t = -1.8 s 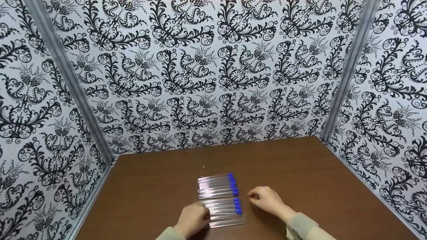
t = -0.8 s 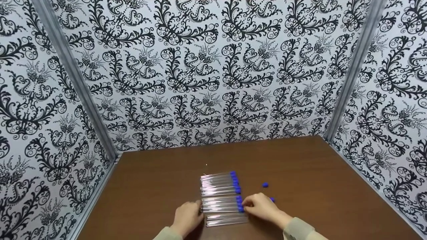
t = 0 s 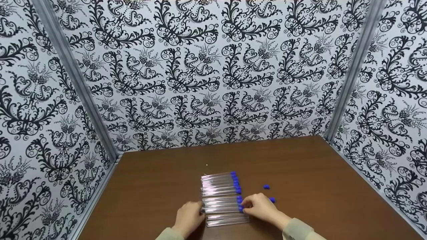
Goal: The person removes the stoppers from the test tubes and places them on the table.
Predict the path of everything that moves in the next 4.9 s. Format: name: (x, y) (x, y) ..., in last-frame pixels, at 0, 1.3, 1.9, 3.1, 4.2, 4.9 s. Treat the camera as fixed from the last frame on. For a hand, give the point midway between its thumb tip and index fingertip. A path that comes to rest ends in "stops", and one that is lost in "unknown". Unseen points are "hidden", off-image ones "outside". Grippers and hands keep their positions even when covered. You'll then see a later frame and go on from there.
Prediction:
clear test tube: (223, 211) (224, 199) (225, 199) (224, 197) (223, 194) (223, 192)
blue stopper: (242, 210) (244, 197) (245, 196) (244, 196) (242, 191) (242, 189)
left hand: (203, 215) (208, 204) (208, 202) (208, 202) (206, 198) (205, 197)
right hand: (244, 210) (246, 199) (246, 199) (246, 198) (243, 194) (243, 192)

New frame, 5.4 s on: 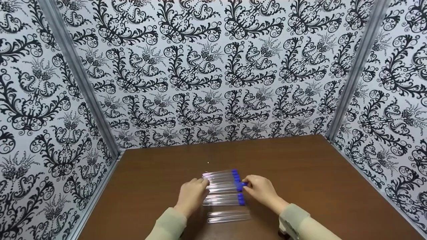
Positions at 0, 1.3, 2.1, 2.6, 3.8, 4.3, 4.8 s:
clear test tube: (224, 186) (225, 188) (224, 188) (225, 187) (227, 199) (228, 208) (228, 209)
blue stopper: (244, 184) (245, 187) (245, 187) (248, 187) (263, 184) (266, 188) (266, 189)
left hand: (209, 190) (208, 191) (208, 192) (209, 192) (213, 203) (214, 207) (212, 209)
right hand: (245, 187) (245, 189) (246, 189) (247, 190) (263, 187) (265, 190) (265, 192)

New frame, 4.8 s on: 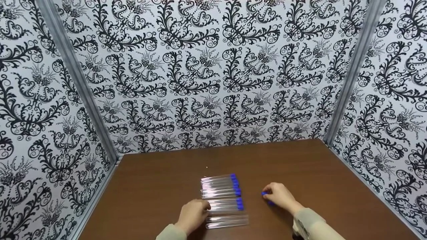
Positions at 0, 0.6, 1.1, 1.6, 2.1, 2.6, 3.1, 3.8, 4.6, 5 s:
left hand: (211, 214) (209, 216) (208, 216) (207, 216) (201, 212) stops
right hand: (264, 197) (264, 197) (264, 195) (257, 194) (246, 208) stops

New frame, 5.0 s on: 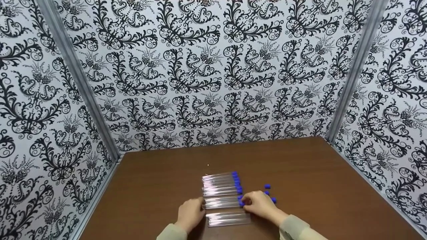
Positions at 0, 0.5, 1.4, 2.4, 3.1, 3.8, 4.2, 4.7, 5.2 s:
clear test tube: (223, 205) (224, 203) (224, 194) (223, 184) stops
blue stopper: (242, 203) (242, 202) (243, 193) (241, 182) stops
left hand: (204, 210) (204, 209) (207, 199) (206, 188) (204, 184) (205, 185) stops
right hand: (244, 206) (245, 205) (245, 196) (243, 184) (241, 182) (242, 183) stops

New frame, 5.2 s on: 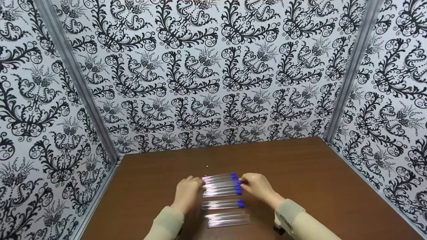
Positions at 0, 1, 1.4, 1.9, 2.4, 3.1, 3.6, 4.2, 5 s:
clear test tube: (221, 184) (221, 185) (220, 185) (221, 185) (221, 183) (222, 184) (221, 183) (221, 186) (224, 197)
blue stopper: (239, 182) (239, 183) (238, 184) (239, 184) (239, 182) (240, 184) (243, 182) (249, 182) (258, 185)
left hand: (205, 188) (204, 192) (204, 192) (205, 193) (204, 186) (206, 188) (205, 189) (206, 189) (210, 200)
right hand: (242, 185) (242, 186) (241, 186) (242, 186) (240, 185) (242, 186) (245, 184) (248, 183) (258, 188)

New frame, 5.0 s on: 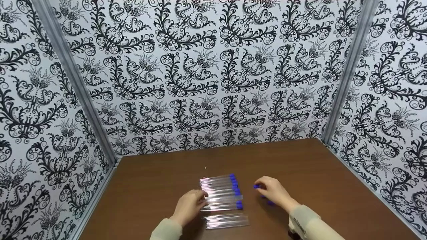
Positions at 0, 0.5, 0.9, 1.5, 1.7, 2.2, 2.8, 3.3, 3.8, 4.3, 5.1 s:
clear test tube: (223, 199) (224, 205) (224, 208) (223, 210) stops
left hand: (209, 201) (209, 209) (209, 211) (208, 212) (209, 213) (208, 215) (208, 215) (207, 214) (204, 209) (201, 209) (201, 210)
right hand: (257, 189) (261, 191) (262, 187) (263, 185) (263, 185) (263, 185) (264, 186) (263, 186) (260, 183) (246, 201) (242, 206)

